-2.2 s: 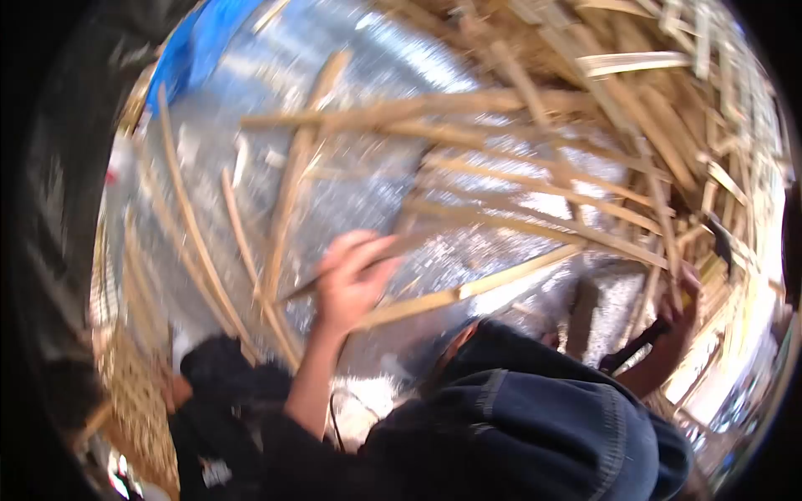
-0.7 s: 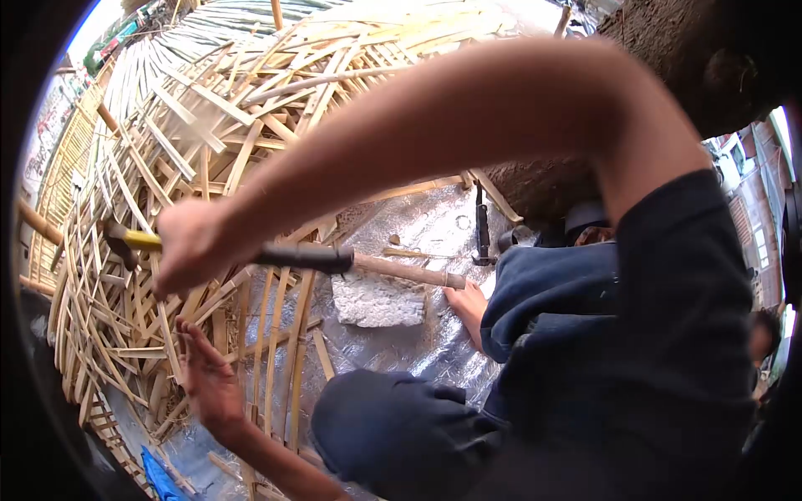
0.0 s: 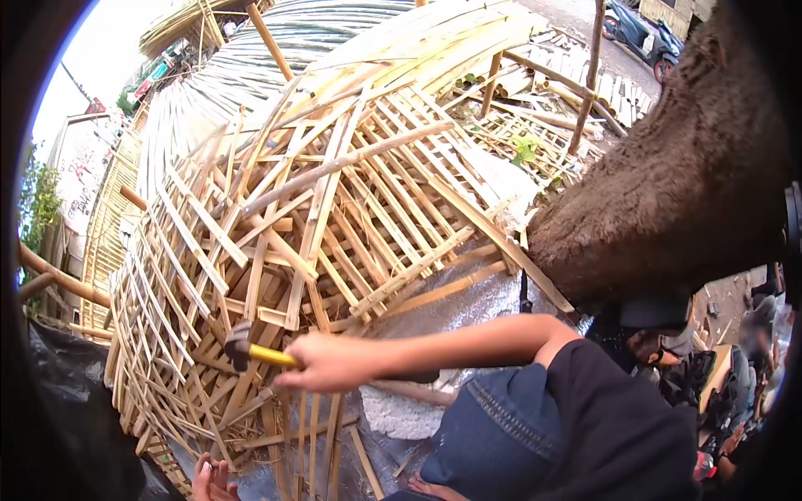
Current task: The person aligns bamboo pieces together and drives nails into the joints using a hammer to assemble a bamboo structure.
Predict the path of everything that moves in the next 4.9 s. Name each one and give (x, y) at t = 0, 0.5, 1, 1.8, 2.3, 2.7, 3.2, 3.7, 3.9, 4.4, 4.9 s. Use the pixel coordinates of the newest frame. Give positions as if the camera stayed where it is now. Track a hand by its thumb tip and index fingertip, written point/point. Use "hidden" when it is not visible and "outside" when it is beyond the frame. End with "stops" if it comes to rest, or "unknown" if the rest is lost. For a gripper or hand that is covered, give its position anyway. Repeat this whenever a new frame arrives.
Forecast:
yellow-handled claw hammer: (294, 362) (275, 374) (292, 404) outside outside outside outside outside outside outside outside
bamboo frame of pole and slats: (320, 432) (320, 432) (320, 432) (320, 432) (302, 460) (306, 462) (310, 477) (283, 490) (306, 475) (295, 491) (311, 493)
left hand: (198, 475)/(205, 455) (301, 420)/(308, 411) (303, 433)/(320, 416) outside outside outside outside outside outside outside outside
right hand: (279, 381)/(304, 381) (262, 378)/(270, 391) (286, 415)/(301, 411) (378, 359)/(387, 351) (400, 395)/(406, 384) (400, 384)/(409, 389) (390, 429)/(401, 417) (314, 410)/(329, 398) (352, 392)/(368, 388) (358, 450)/(364, 432) (372, 458)/(372, 439)

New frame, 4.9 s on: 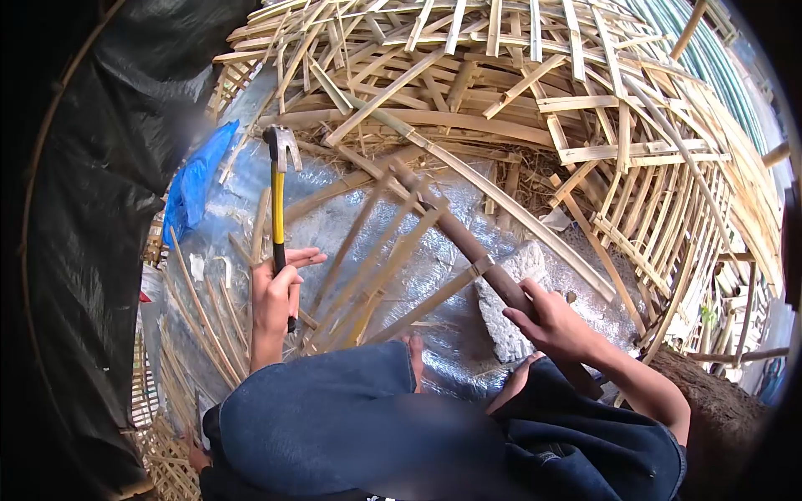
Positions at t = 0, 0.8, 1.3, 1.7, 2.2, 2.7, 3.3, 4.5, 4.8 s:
yellow-handled claw hammer: (278, 232) (117, 293) (155, 271) (190, 246) (274, 247) (334, 263) (461, 286) (624, 261) (614, 261)
bamboo frame of pole and slats: (388, 257) (355, 109) outside outside (611, 143) stops
long narrow bamboo slat: (381, 309) (381, 309) (381, 309) (381, 309) (381, 309) (381, 309) (381, 309) (345, 272) (346, 274)
left hand: (293, 274)/(312, 256) (157, 329)/(166, 295) (185, 302)/(195, 276) (215, 292)/(224, 263) (294, 284)/(307, 267) (346, 290)/(356, 280) (449, 314)/(460, 310) (353, 298)/(331, 271) (346, 286)/(325, 253)
right hand: (507, 314)/(519, 299) (653, 172)/(642, 136) (707, 86)/(690, 84) (710, 90)/(698, 94) (695, 145)/(689, 138) (499, 398)/(502, 377) (474, 323)/(478, 298) (624, 261)/(611, 279) (615, 259)/(602, 280)

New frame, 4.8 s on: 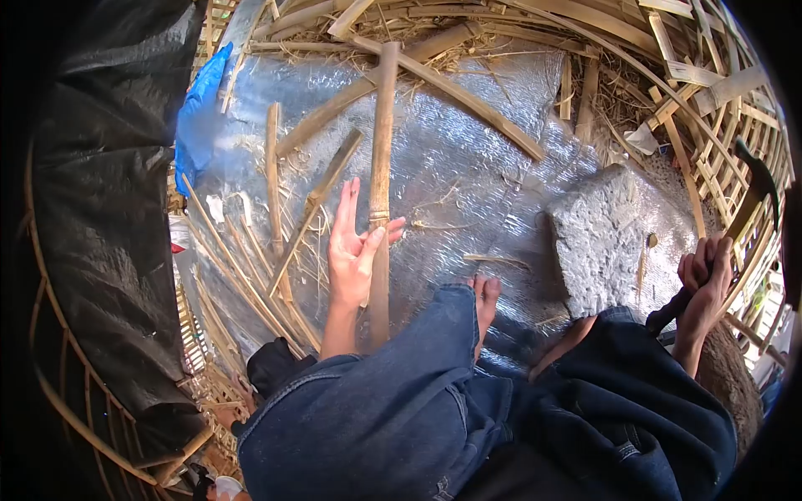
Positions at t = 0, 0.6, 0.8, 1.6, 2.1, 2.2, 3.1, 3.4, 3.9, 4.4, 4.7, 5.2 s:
yellow-handled claw hammer: (727, 240) (718, 270) (716, 268) (708, 259) (703, 263) (711, 264) (716, 261) (710, 263) (702, 282) (696, 266) (698, 265) (704, 264)
long narrow bamboo slat: (380, 200) (386, 197) (372, 146) (376, 105) (376, 105) (376, 105) (376, 105) (376, 105) (376, 105) (376, 105) (376, 105) (368, 105)
short bamboo slat: (313, 207) (313, 207) (313, 207) (296, 228) (382, 270) stops
wide flat bamboo slat: (274, 200) (274, 200) (274, 200) (274, 200) (274, 200) (274, 200) (274, 218) (465, 230) (526, 216) (491, 207) (482, 201) (482, 201)
left hand: (380, 230)/(347, 184) (372, 209)/(405, 162) (358, 149)/(372, 109) (292, 230)/(269, 195) (328, 234)/(306, 205) (320, 218)/(300, 194) (269, 286)/(236, 259) (371, 255)/(365, 205) (454, 212)/(483, 169) (425, 223)/(437, 175) (426, 186)/(419, 133) (378, 105)/(382, 67)
right hand: (729, 239)/(709, 258) (727, 255)/(712, 277) (721, 260)/(707, 281) (709, 256)/(697, 279) (704, 262)/(695, 281) (712, 264)/(701, 283) (713, 266)/(702, 282) (704, 265)/(692, 290) (695, 280)/(685, 301) (688, 264)/(681, 283) (688, 267)/(682, 286) (694, 264)/(687, 287)

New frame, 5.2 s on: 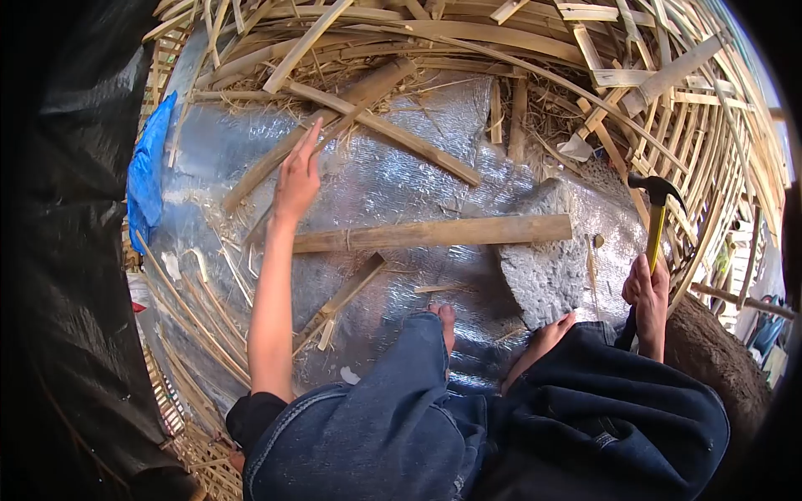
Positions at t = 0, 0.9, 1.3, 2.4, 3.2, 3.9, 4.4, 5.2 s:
yellow-handled claw hammer: (652, 253) (667, 218) (745, 166) (626, 259) (625, 268) (627, 274) (623, 272) (622, 269)
long narrow bamboo slat: (307, 153) (582, 165) (670, 148) (591, 271) (589, 287) (591, 291) (585, 284) (581, 281)
wide flat bamboo slat: (426, 233) (426, 233) (446, 239) (472, 250) (487, 257) (502, 266) stops
left hand: (316, 154)/(317, 116) (564, 269)/(530, 164) (464, 240)/(460, 175) (463, 258)/(438, 219) (471, 276)/(445, 233) (467, 273)/(447, 230) (540, 235)/(546, 222) (538, 225)/(549, 211)
right hand: (641, 256)/(638, 277) (626, 208)/(648, 228) (713, 157)/(730, 173) (600, 265)/(616, 275) (599, 281)/(616, 285) (604, 286)/(620, 290) (597, 280)/(613, 286) (597, 280)/(613, 285)

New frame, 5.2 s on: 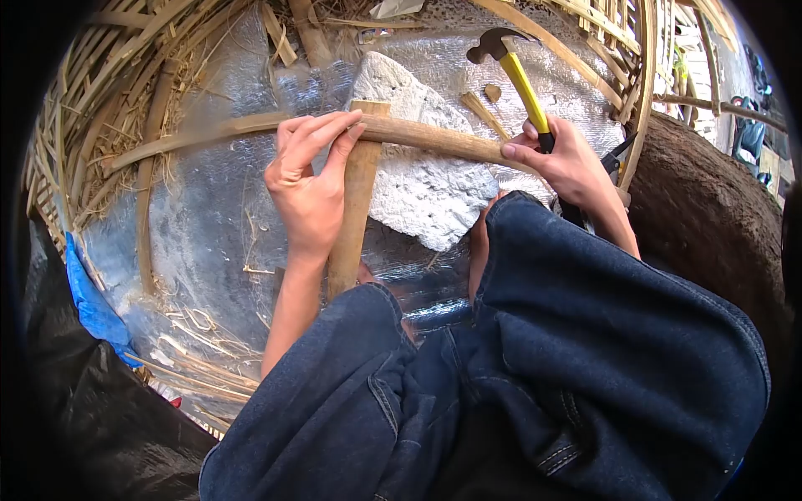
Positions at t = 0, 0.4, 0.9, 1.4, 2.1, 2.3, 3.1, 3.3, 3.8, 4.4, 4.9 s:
yellow-handled claw hammer: (536, 119) (536, 118) (535, 117) (535, 116) (535, 117) (535, 116) (535, 116) (535, 115) (540, 116) (493, 157) (488, 164)
long narrow bamboo slat: (495, 152) (497, 152) (497, 152) (494, 151) (495, 151) (494, 151) (494, 151) (494, 150) (498, 154) (484, 157) (479, 160)
left hand: (355, 134)/(353, 109) (352, 132)/(362, 105) (343, 135)/(354, 112) (351, 137)/(365, 113) (358, 131)/(361, 106) (363, 133)/(375, 109) (360, 136)/(380, 106) (363, 130)/(373, 98) (362, 135)/(368, 119) (357, 134)/(360, 117) (358, 139)/(361, 121)
right hand: (504, 151)/(534, 147) (504, 150)/(535, 147) (504, 150)/(533, 148) (502, 150)/(532, 147) (504, 150)/(534, 148) (503, 150)/(533, 145) (504, 148)/(532, 147) (504, 148)/(533, 148) (506, 139)/(531, 146) (484, 176)/(493, 172) (483, 187)/(489, 177)

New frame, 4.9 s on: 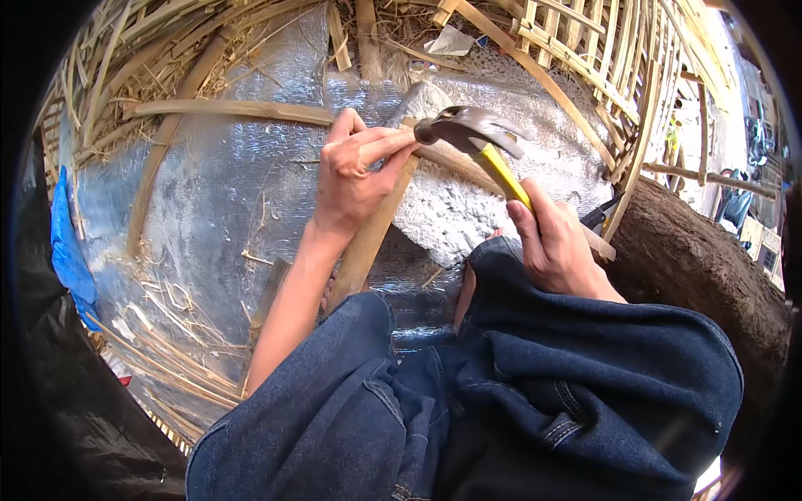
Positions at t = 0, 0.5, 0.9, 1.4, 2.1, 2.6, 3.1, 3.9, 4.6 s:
yellow-handled claw hammer: (514, 190) (521, 184) (524, 166) (499, 161) (481, 141) (482, 143) (512, 174) (510, 184) (510, 187)
long narrow bamboo slat: (504, 188) (505, 187) (514, 186) (525, 187) (515, 183) (512, 182) (500, 184) (497, 185) (492, 184)
right hand: (508, 207)/(512, 202) (513, 202)/(521, 199) (517, 188)/(528, 181) (480, 179)/(499, 171) (462, 169)/(486, 160) (459, 170)/(488, 163) (504, 197)/(517, 198) (502, 203)/(515, 203) (502, 206)/(516, 203)

